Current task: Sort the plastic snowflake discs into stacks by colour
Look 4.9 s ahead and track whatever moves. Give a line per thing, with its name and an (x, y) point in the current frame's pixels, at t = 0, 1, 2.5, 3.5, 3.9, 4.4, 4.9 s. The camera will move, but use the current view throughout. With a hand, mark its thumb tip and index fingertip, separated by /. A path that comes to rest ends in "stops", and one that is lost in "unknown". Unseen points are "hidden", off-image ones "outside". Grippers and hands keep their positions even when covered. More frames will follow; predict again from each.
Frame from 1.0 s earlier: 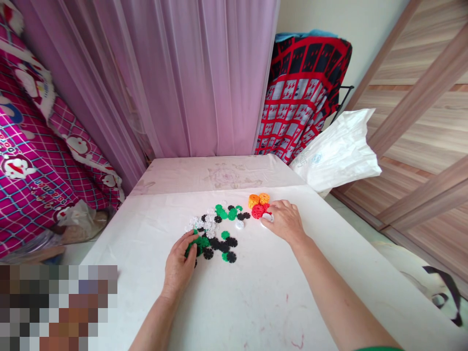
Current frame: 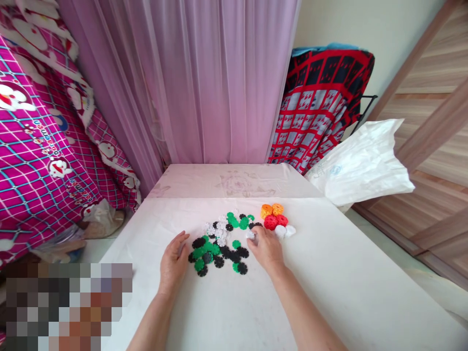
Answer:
white snowflake disc: hidden hidden (223, 242) (253, 238) stops
left hand: (187, 244)/(190, 236) (189, 245)/(195, 237) (191, 241)/(196, 233) (195, 236)/(196, 230) stops
right hand: (252, 238)/(252, 233) (248, 237)/(248, 231) (221, 244)/(222, 240) (251, 237)/(250, 232) stops

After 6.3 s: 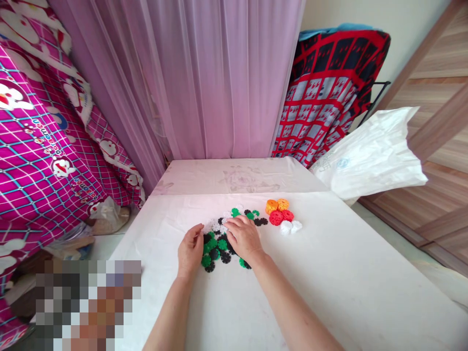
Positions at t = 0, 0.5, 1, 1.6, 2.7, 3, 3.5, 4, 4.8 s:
white snowflake disc: (225, 225) (228, 231) (265, 232) (257, 232) hidden hidden hidden hidden hidden
white snowflake disc: hidden hidden hidden hidden (235, 234) (235, 235) (262, 228) (257, 231) hidden
right hand: (228, 231)/(221, 228) (228, 234)/(224, 228) (260, 230)/(264, 218) (256, 234)/(256, 221) (235, 235)/(236, 235) (235, 236)/(234, 233) (260, 229)/(260, 223) (259, 234)/(256, 228) (300, 225)/(293, 216)

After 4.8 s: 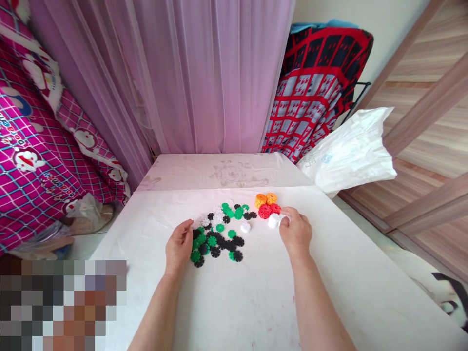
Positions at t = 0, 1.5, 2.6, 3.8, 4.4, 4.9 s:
white snowflake disc: hidden hidden hidden (216, 229) (216, 228) (252, 224)
right hand: (287, 218)/(281, 210) (222, 239)/(215, 232) (241, 220)/(240, 214) (217, 234)/(215, 231) (218, 232)/(217, 224) (250, 226)/(249, 218)

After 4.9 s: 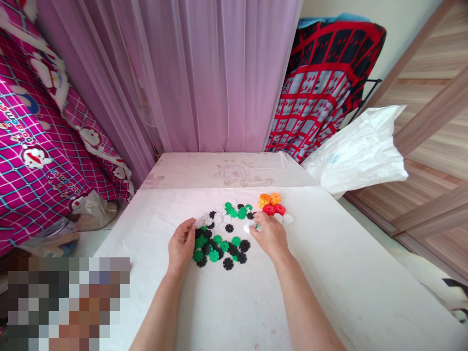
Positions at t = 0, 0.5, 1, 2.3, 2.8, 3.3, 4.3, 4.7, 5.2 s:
green snowflake disc: (256, 227) (229, 263) stops
white snowflake disc: hidden hidden hidden (228, 237) (229, 237) (230, 238) (264, 224) (255, 225) hidden
right hand: (253, 226)/(252, 218) (256, 226)/(256, 218) (243, 229)/(242, 224) (231, 240)/(230, 236) (233, 244)/(226, 238) (232, 242)/(229, 230) (264, 227)/(259, 224) (261, 230)/(256, 232) (248, 226)/(241, 221)

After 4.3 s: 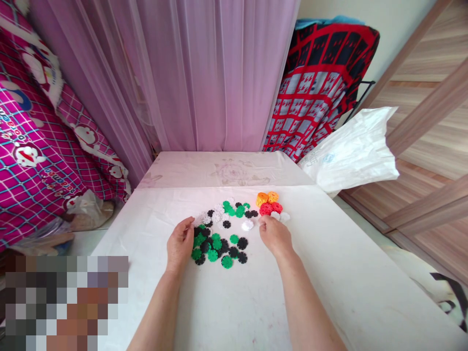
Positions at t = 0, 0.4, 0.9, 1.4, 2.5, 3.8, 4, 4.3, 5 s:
white snowflake disc: hidden hidden hidden hidden hidden hidden (214, 230) (209, 230) (234, 227)
right hand: (262, 226)/(257, 223) (259, 228)/(253, 231) (246, 224)/(239, 219) (230, 236)/(223, 239) (222, 231)/(222, 222) (238, 227)/(232, 225) (216, 233)/(212, 229) (206, 235)/(205, 227) (232, 231)/(230, 226)

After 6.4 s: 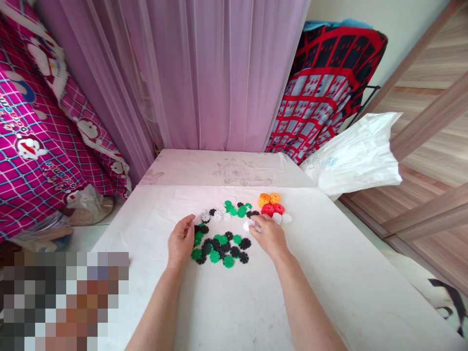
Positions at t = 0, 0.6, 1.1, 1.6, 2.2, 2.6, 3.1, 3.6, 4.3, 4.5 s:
white snowflake disc: hidden (219, 220) (221, 223) (256, 220) (248, 224) hidden hidden hidden hidden hidden
white snowflake disc: hidden hidden hidden hidden hidden (219, 217) (226, 221) (253, 219) (249, 223) (249, 223)
right hand: (252, 225)/(250, 219) (224, 223)/(220, 217) (221, 226)/(220, 219) (254, 222)/(254, 212) (249, 222)/(246, 211) (220, 220)/(214, 214) (229, 223)/(224, 212) (251, 221)/(249, 208) (285, 219)/(274, 210) (281, 221)/(269, 213)

